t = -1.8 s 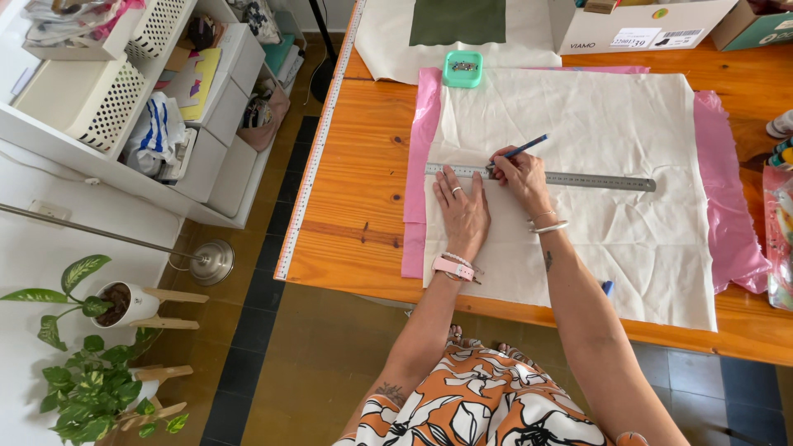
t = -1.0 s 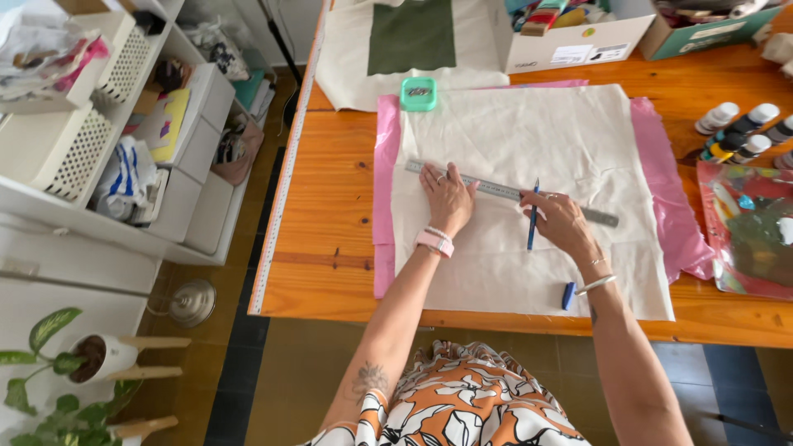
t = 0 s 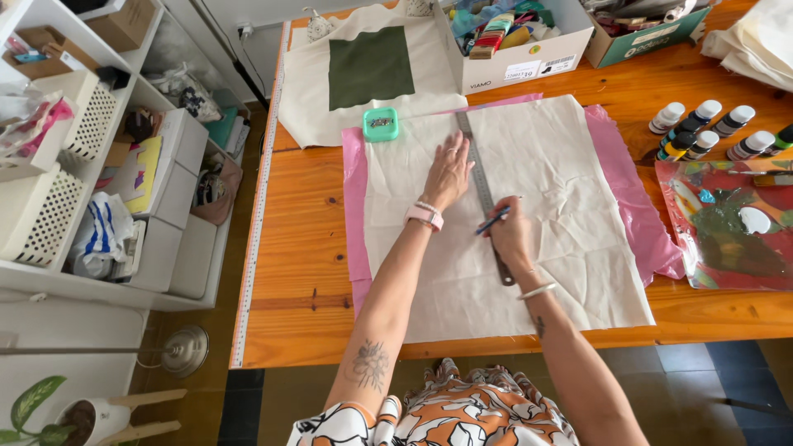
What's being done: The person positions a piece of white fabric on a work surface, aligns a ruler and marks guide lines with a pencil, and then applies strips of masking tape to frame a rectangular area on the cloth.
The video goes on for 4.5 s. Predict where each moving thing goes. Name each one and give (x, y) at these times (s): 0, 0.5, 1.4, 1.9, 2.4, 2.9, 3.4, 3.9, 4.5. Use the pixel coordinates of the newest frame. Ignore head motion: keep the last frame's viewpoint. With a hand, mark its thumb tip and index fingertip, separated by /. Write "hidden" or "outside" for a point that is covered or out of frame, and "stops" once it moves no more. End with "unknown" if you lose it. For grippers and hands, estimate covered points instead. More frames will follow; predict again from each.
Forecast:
steel ruler: (484, 198) (473, 200) (475, 201) (473, 198) (474, 196) (473, 197) (473, 199) (494, 225) (559, 203)
blue pen: (498, 217) (480, 228) (524, 179) (506, 148) (502, 151) (500, 139) (497, 143) (585, 195) (611, 246)
left hand: (473, 162)/(467, 139) (471, 163)/(468, 145) (475, 178)/(469, 147) (482, 201)/(468, 145) (482, 202)/(467, 148) (481, 201)/(462, 139) (481, 203)/(464, 143) (510, 221)/(515, 172) (510, 231)/(560, 220)
right hand: (493, 215)/(496, 210) (477, 224)/(479, 219) (508, 168)/(500, 170) (482, 149)/(484, 157) (479, 148)/(480, 149) (481, 141)/(479, 146) (480, 143)/(477, 148) (578, 175)/(575, 169) (610, 222)/(613, 220)

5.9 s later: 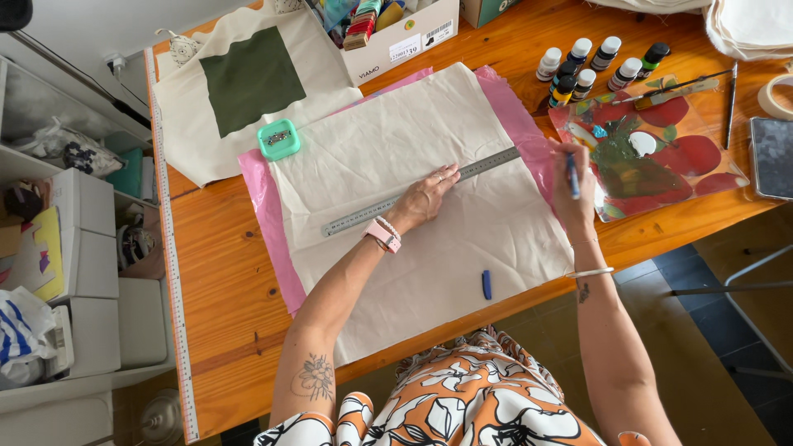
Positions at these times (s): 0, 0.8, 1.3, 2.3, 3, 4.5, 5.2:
steel ruler: (423, 191) (419, 191) (415, 187) (419, 188) (419, 188) (426, 183) (437, 60)
blue pen: (572, 176) (524, 163) (495, 151) (540, 149) (530, 165) (518, 112) (520, 100)
blue pen cap: (487, 285) (487, 285) (487, 285) (487, 285) (470, 182) (513, 96) (521, 80)
left hand: (436, 195)/(459, 177) (434, 193)/(459, 177) (433, 191)/(455, 174) (472, 243)/(489, 236) (473, 194)/(472, 186) (438, 187)/(431, 171) (458, 46)/(464, 40)
right hand: (559, 154)/(558, 144) (486, 164)/(485, 161) (466, 165)/(469, 164) (501, 154)/(506, 152) (511, 164)/(512, 161) (511, 117)/(507, 110) (519, 144)/(505, 131)

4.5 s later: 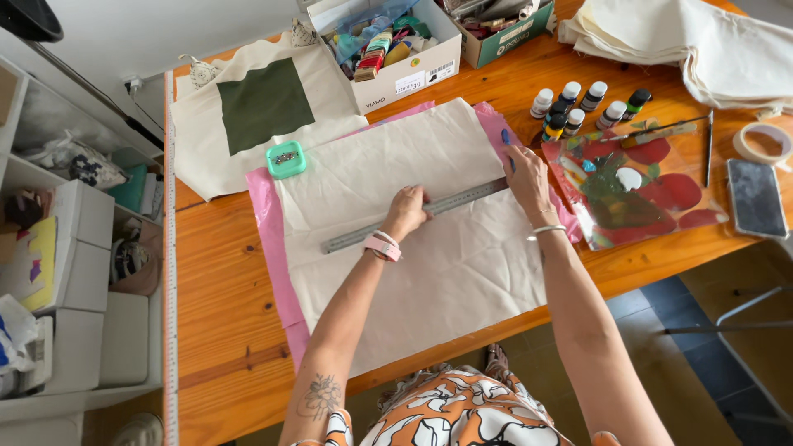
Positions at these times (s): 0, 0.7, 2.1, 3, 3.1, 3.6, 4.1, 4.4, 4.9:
steel ruler: (421, 213) (435, 100) (442, 102) stops
roll of masking tape: (762, 142) (762, 142) outside (493, 214) (468, 242) (463, 242) (488, 207) (497, 197) (471, 204)
left hand: (433, 217)/(427, 202) (455, 89)/(461, 84) outside/(785, 121) (477, 213)/(480, 208) (468, 223)/(470, 223) (458, 211)/(458, 214) (471, 203)/(469, 204) (439, 190)/(435, 196) (462, 191)/(460, 188)
right hand: (502, 155)/(499, 148) (510, 180)/(497, 167) outside (496, 193)/(489, 180) (455, 235)/(451, 213) (457, 216)/(450, 222) (474, 204)/(470, 210) (474, 197)/(471, 202) (462, 192)/(455, 201)

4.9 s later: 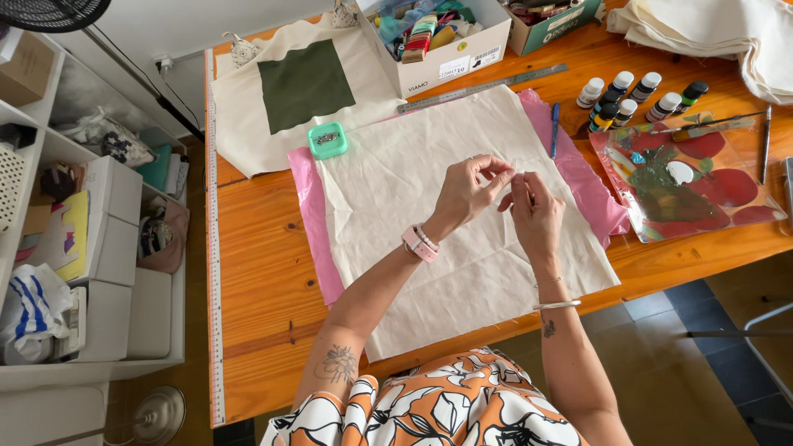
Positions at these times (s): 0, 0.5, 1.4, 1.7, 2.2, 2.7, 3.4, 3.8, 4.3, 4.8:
roll of masking tape: (519, 190) (512, 201) (515, 197) (514, 196) (510, 196) (521, 199) (518, 210) (521, 208) (528, 217) (557, 250)
left hand: (515, 175)/(512, 172) (517, 174)/(512, 177) (518, 166)/(519, 171) (519, 166)/(517, 166) (502, 153)/(513, 161) (531, 195)/(531, 177) (519, 163)/(520, 160) (516, 167)/(514, 161) (524, 162)/(520, 161) (498, 129)/(499, 127)
right hand: (518, 175)/(509, 185) (515, 184)/(520, 166) (533, 164)/(530, 170) (529, 166)/(526, 169) (530, 166)/(526, 173) (529, 173)/(533, 169) (519, 197)/(521, 168) (520, 211)/(510, 195) (521, 204)/(524, 201) (549, 227)/(544, 210)

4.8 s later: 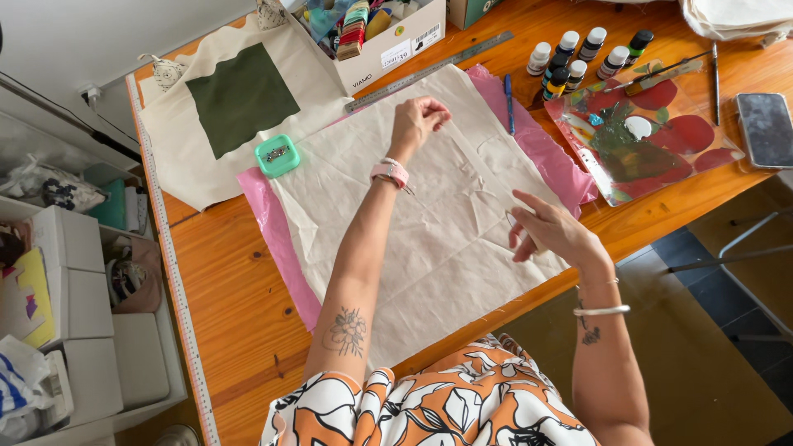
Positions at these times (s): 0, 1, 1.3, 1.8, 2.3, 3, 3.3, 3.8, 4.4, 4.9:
roll of masking tape: (527, 235) (547, 257) (545, 257) (548, 259) (544, 254) (537, 246) stops
left hand: (449, 115)/(450, 113) (442, 111)/(440, 110) (442, 111)/(439, 109) (442, 112)/(439, 111) (443, 114)/(441, 109) (464, 142)/(465, 126) (473, 163)/(456, 121) (478, 176)/(462, 143) (508, 217)/(478, 172) (496, 192)/(463, 145)
right hand: (514, 215)/(508, 195) (531, 242)/(522, 242) (531, 244)/(519, 244) (529, 239)/(519, 248) (528, 242)/(525, 262) (526, 241)/(529, 259) (523, 242)/(528, 259) (524, 241)/(529, 258) (515, 230)/(520, 253) (513, 238)/(518, 256)

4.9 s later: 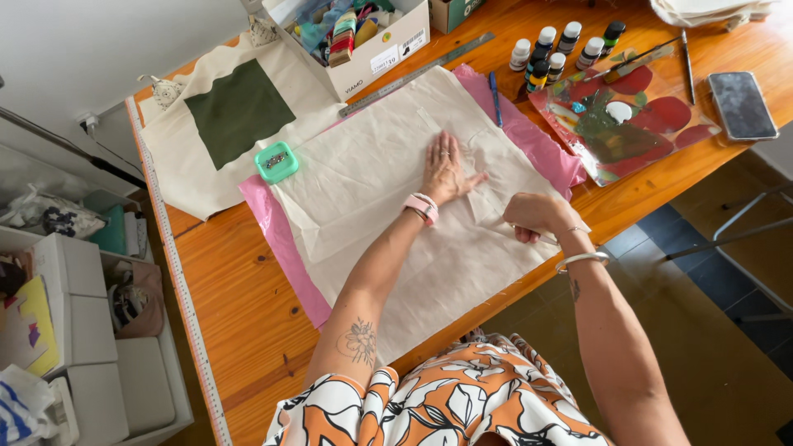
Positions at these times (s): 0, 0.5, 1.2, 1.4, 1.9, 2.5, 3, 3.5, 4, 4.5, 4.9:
roll of masking tape: (535, 228) (529, 229) (538, 233) (528, 228) (546, 236) (539, 250) (529, 224) (482, 216) (534, 200) (527, 186) (540, 169)
left hand: (489, 178)/(453, 137) (446, 114)/(427, 94) (513, 213)/(508, 210) (505, 206)/(506, 206) (502, 203)/(507, 206) (506, 207)/(503, 207) (506, 183)/(508, 180) (444, 197)/(439, 193) (376, 257)/(374, 259) (370, 275)/(370, 279) (376, 278)/(371, 278)
right hand: (508, 221)/(515, 238) (502, 219)/(513, 239) (518, 217)/(520, 234) (499, 217)/(511, 235) (508, 206)/(510, 214) (505, 220)/(507, 228) (515, 211)/(518, 208) (458, 210)/(460, 198) (504, 199)/(494, 201) (502, 191)/(507, 193) (508, 189)/(508, 193)

